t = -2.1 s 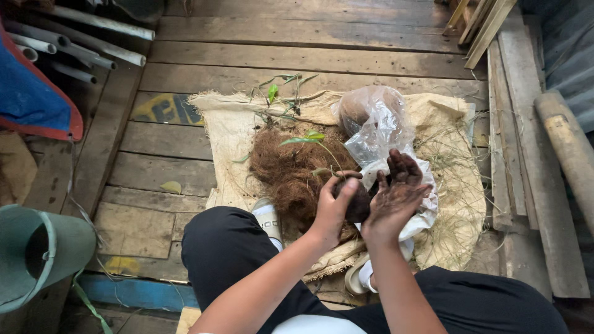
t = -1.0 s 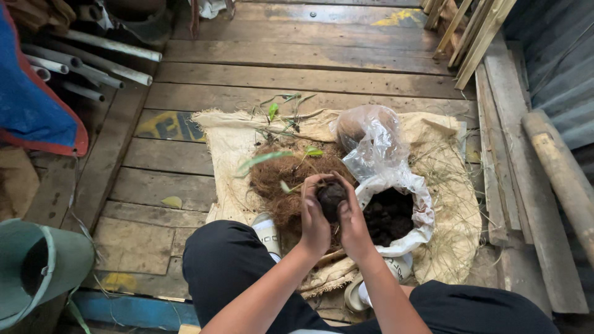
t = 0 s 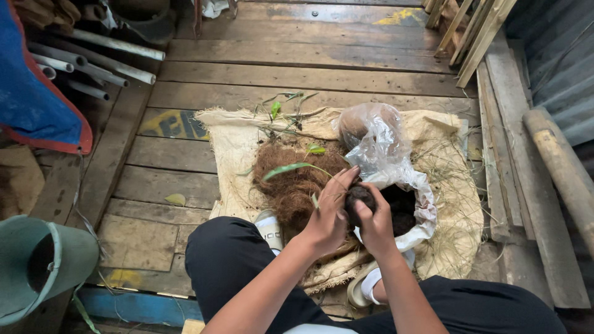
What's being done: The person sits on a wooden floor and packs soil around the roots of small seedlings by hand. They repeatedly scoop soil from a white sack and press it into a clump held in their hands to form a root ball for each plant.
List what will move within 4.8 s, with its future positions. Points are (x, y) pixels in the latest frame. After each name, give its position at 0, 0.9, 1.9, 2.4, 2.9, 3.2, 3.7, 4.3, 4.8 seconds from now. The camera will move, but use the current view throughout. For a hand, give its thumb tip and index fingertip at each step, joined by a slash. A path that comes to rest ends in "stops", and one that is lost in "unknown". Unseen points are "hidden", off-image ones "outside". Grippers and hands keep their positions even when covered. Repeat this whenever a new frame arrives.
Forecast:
seedling with dark soil root ball: (359, 202) (351, 206) (367, 219) (373, 221) (373, 219) (366, 214) (354, 221) (355, 220) (355, 225)
left hand: (347, 208)/(353, 171) (340, 202)/(352, 176) (351, 202)/(356, 187) (357, 202)/(357, 189) (359, 203)/(362, 193) (348, 210)/(361, 193) (332, 205)/(353, 209) (336, 207)/(358, 208) (346, 208)/(350, 205)
right hand: (357, 202)/(354, 189) (368, 203)/(350, 184) (389, 206)/(371, 196) (395, 205)/(380, 199) (400, 210)/(379, 200) (386, 213)/(371, 201) (392, 211)/(379, 191) (396, 206)/(380, 193) (391, 203)/(372, 194)

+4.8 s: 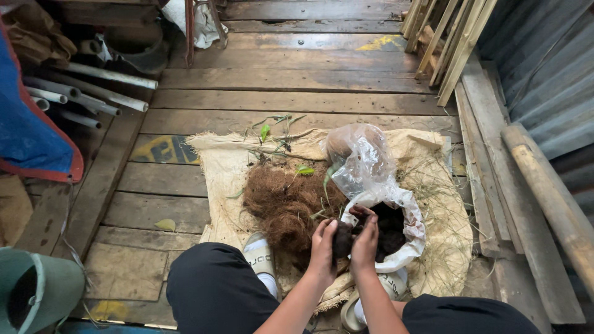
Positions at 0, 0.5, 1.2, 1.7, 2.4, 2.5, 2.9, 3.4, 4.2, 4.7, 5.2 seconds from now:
seedling with dark soil root ball: (342, 240) (338, 233) (338, 236) (329, 228) (330, 226) (330, 227) (328, 227) (328, 228) (327, 227) (312, 229) (307, 239)
left hand: (332, 224)/(336, 221) (326, 216)/(331, 214) (327, 220)/(333, 218) (314, 215)/(321, 211) (321, 216)/(327, 212) (318, 217)/(326, 213) (318, 218)/(322, 212) (320, 218)/(328, 214) (314, 214)/(321, 217) (297, 218)/(309, 221) (285, 221)/(306, 224)
right hand: (375, 217)/(357, 210) (376, 219)/(358, 210) (371, 218)/(352, 211) (354, 220)/(338, 212) (339, 224)/(335, 212) (339, 225)/(334, 214) (333, 228)/(332, 214) (330, 229)/(328, 216) (324, 231)/(327, 213) (316, 239)/(317, 219) (333, 235)/(312, 220)

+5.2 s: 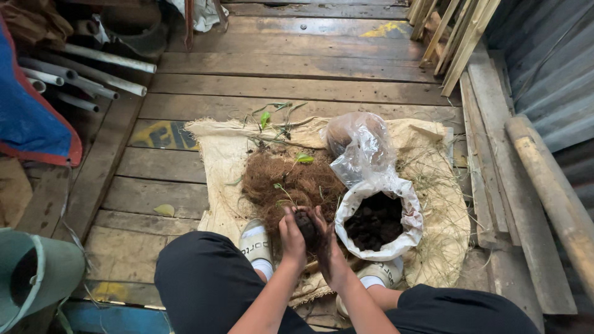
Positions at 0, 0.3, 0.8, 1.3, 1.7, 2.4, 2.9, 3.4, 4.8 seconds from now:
seedling with dark soil root ball: (305, 228) (306, 228) (317, 221) (323, 229) (325, 229) (321, 227) (351, 216) (350, 217) (340, 215)
left hand: (284, 210)/(306, 214) (285, 210)/(308, 211) (306, 204)/(311, 198) (304, 205)/(320, 207) (310, 205)/(321, 205) (296, 208)/(306, 195) (304, 202)/(320, 196) (347, 216)/(342, 201) (314, 195)/(319, 188)
right hand: (332, 225)/(312, 210) (334, 222)/(314, 205) (359, 216)/(344, 198) (358, 216)/(339, 201) (359, 215)/(339, 203) (328, 225)/(321, 211) (347, 207)/(348, 200) (355, 205)/(351, 193) (354, 201)/(344, 193)

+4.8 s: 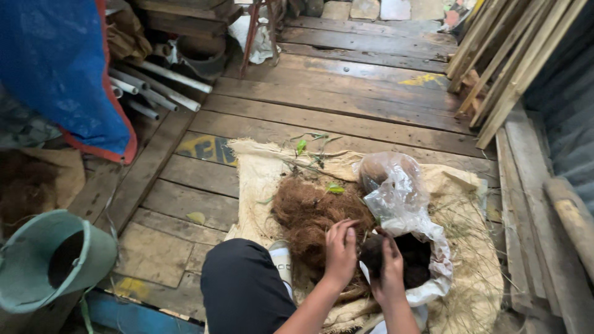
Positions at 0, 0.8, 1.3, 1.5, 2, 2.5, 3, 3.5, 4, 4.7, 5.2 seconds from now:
seedling with dark soil root ball: (373, 252) (376, 257) (377, 253) (380, 250) (370, 254) (366, 256) (381, 269) (371, 270) (365, 252) (354, 245) (357, 251)
left hand: (353, 229)/(356, 222) (355, 228)/(362, 223) (365, 237)/(367, 232) (372, 246)/(370, 237) (363, 244)/(364, 237) (351, 232)/(362, 238) (382, 259)/(381, 255) (354, 242)/(373, 257) (360, 228)/(365, 230) (341, 229)/(356, 229) (344, 225)/(357, 230)
right hand: (389, 240)/(378, 232) (394, 245)/(381, 237) (392, 246)/(382, 235) (396, 244)/(388, 233) (378, 247)/(377, 232) (387, 244)/(383, 235) (412, 254)/(402, 238) (404, 258)/(396, 241) (436, 253)/(420, 237) (410, 248)/(396, 241) (400, 247)/(386, 235)

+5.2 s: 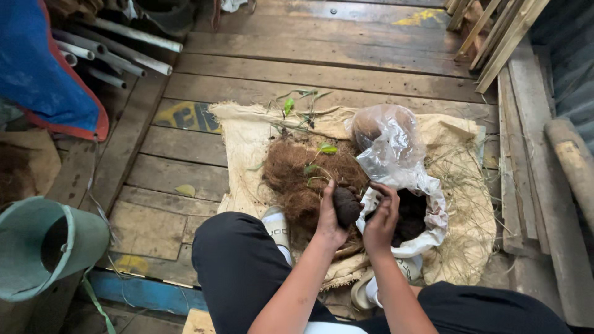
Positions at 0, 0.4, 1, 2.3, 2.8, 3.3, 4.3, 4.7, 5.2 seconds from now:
seedling with dark soil root ball: (345, 206) (350, 215) (336, 215) (342, 205) (342, 211) stops
left hand: (330, 181)/(344, 185) (335, 193)/(353, 198) (313, 200)/(334, 199) (323, 191)/(343, 192) (325, 191)/(343, 197) (325, 194)/(339, 198) (328, 195)/(339, 200) stops
right hand: (388, 199)/(374, 187) (377, 201)/(367, 182) (403, 194)/(403, 195) (406, 198)/(400, 201) (399, 207)/(400, 201) (417, 198)/(408, 203) (406, 198)/(397, 209) (415, 194)/(402, 204) (403, 196)/(397, 199)

